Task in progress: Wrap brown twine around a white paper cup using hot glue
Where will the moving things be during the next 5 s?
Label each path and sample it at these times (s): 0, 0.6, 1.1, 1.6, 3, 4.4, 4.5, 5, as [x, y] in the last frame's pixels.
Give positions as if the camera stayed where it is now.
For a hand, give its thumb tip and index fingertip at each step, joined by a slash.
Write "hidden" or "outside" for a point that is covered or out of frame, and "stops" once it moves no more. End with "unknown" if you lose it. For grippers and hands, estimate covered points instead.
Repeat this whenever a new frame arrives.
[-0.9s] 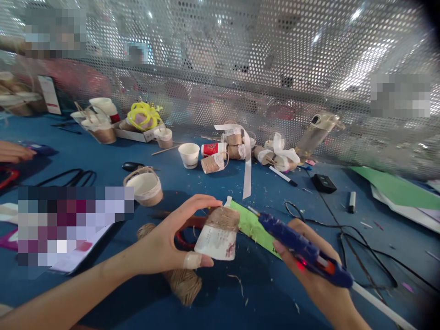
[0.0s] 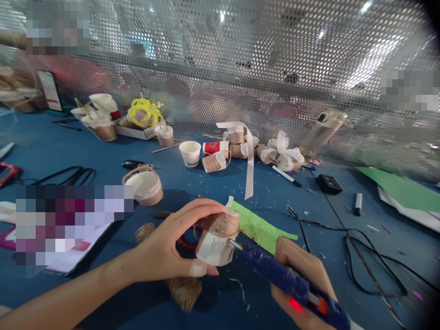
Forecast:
blue hot glue gun: [289, 281] [286, 289] [287, 289] [287, 288] [285, 292] [296, 287] [297, 286] [302, 293]
left hand: [213, 271]/[224, 210] [213, 273]/[224, 215] [211, 275]/[223, 215] [213, 270]/[223, 216] [214, 274]/[225, 218] [212, 274]/[222, 209] [209, 275]/[221, 209] [200, 281]/[214, 207]
right hand: [273, 273]/[292, 281] [273, 272]/[289, 285] [275, 273]/[291, 288] [276, 274]/[293, 290] [278, 273]/[292, 291] [283, 272]/[301, 289] [282, 273]/[301, 286] [285, 277]/[304, 290]

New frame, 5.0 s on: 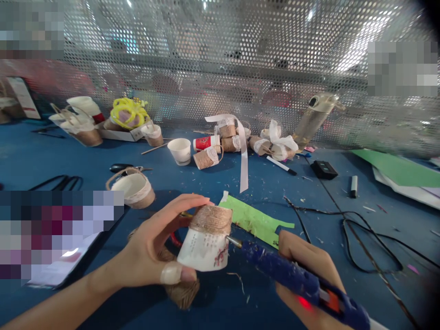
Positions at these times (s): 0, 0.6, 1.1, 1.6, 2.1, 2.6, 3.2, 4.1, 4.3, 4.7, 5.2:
left hand: [192, 282]/[204, 204] [187, 286]/[204, 206] [191, 286]/[206, 207] [187, 283]/[203, 205] [188, 279]/[202, 204] [191, 280]/[205, 205] [191, 280]/[204, 204] [195, 281]/[208, 207] [198, 284]/[211, 211] [190, 281]/[203, 203] [197, 281]/[209, 207]
right hand: [281, 268]/[300, 279] [278, 268]/[299, 280] [279, 266]/[301, 281] [280, 267]/[301, 280] [282, 263]/[301, 280] [279, 268]/[301, 283] [279, 264]/[300, 281] [277, 267]/[294, 283] stops

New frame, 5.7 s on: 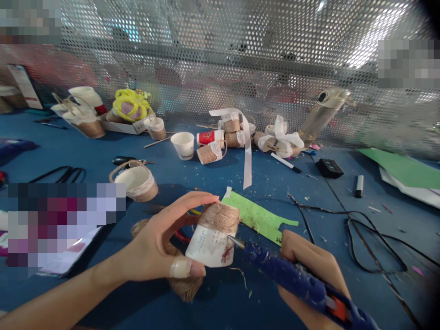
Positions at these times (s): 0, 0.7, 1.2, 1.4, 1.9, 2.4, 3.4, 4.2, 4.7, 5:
white paper cup partly wrapped in twine: [214, 235] [211, 232] [208, 233] [208, 233] [206, 218] [218, 243] [218, 240] [218, 251] [218, 258] [219, 259]
blue hot glue gun: [302, 284] [307, 280] [304, 281] [304, 280] [271, 230] [260, 226] stops
left hand: [200, 275]/[212, 201] [186, 271]/[205, 194] [176, 278]/[201, 193] [180, 278]/[203, 194] [199, 257]/[199, 186] [211, 280]/[223, 216] [210, 275]/[223, 219] [210, 287]/[217, 227] [205, 298]/[214, 230] [207, 302]/[214, 235]
right hand: [283, 263]/[303, 281] [283, 261]/[304, 279] [283, 261]/[303, 280] [283, 261]/[303, 281] [277, 236]/[269, 221] [262, 248]/[248, 236] [249, 259]/[245, 260] [253, 250]/[250, 258] [250, 253]/[247, 261] [249, 252]/[248, 261]

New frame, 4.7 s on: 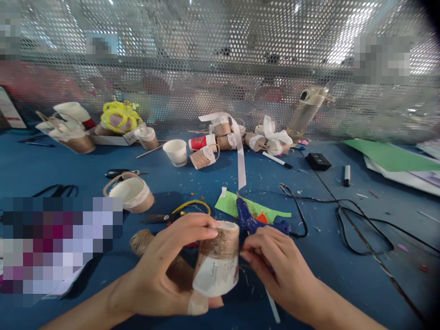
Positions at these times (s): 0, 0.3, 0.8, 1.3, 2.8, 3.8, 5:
white paper cup partly wrapped in twine: [218, 258] [219, 260] [219, 262] [210, 248] [213, 252] [219, 258] [224, 263]
left hand: [209, 299]/[211, 232] [211, 303]/[212, 236] [209, 313]/[212, 242] [193, 297]/[196, 220] [200, 301]/[206, 224] [204, 295]/[211, 229] [213, 307]/[220, 256]
right hand: [248, 250]/[246, 259] [247, 249]/[247, 258] [245, 254]/[247, 261] [269, 256]/[255, 259] [254, 266]/[249, 266] [251, 263]/[247, 258] [242, 312]/[246, 231]

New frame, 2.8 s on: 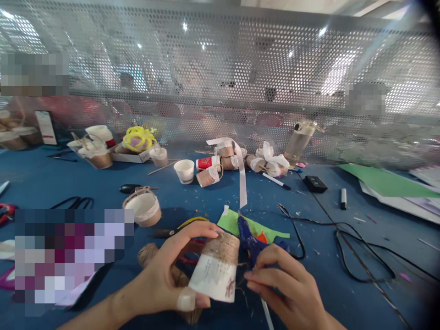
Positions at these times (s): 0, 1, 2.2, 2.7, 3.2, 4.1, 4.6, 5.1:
white paper cup partly wrapped in twine: [217, 266] [221, 274] [227, 278] [223, 268] [223, 268] [219, 268] stops
left hand: [204, 315]/[211, 238] [206, 312]/[215, 243] [214, 325]/[223, 270] [207, 313]/[215, 255] [207, 311]/[214, 255] [202, 312]/[210, 252] [200, 317]/[208, 253] [199, 318]/[207, 255]
right hand: [254, 281]/[249, 282] [252, 280]/[248, 274] [243, 329]/[247, 246] [268, 239]/[260, 235] [274, 232]/[262, 233] [269, 239]/[256, 233] [271, 241]/[257, 234] [273, 249]/[255, 235]

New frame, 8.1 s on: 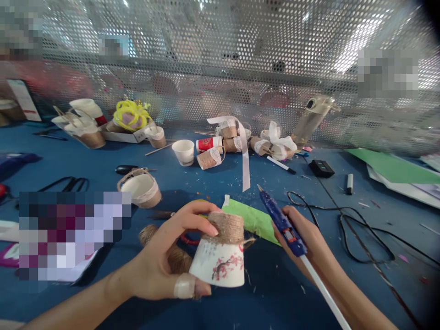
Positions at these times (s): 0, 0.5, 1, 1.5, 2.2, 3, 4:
white paper cup partly wrapped in twine: [220, 249] [219, 244] [218, 235] stops
blue hot glue gun: [283, 223] [298, 240] [309, 260] [299, 258] [298, 257] stops
left hand: [203, 296]/[210, 235] [207, 288]/[211, 231] [209, 272]/[211, 225] [208, 267]/[211, 226] [209, 266]/[214, 231] [209, 262]/[214, 227] [205, 269]/[210, 224]
right hand: [279, 228]/[279, 223] [274, 237]/[279, 237] [282, 255]/[293, 255] [279, 254]/[296, 259] stops

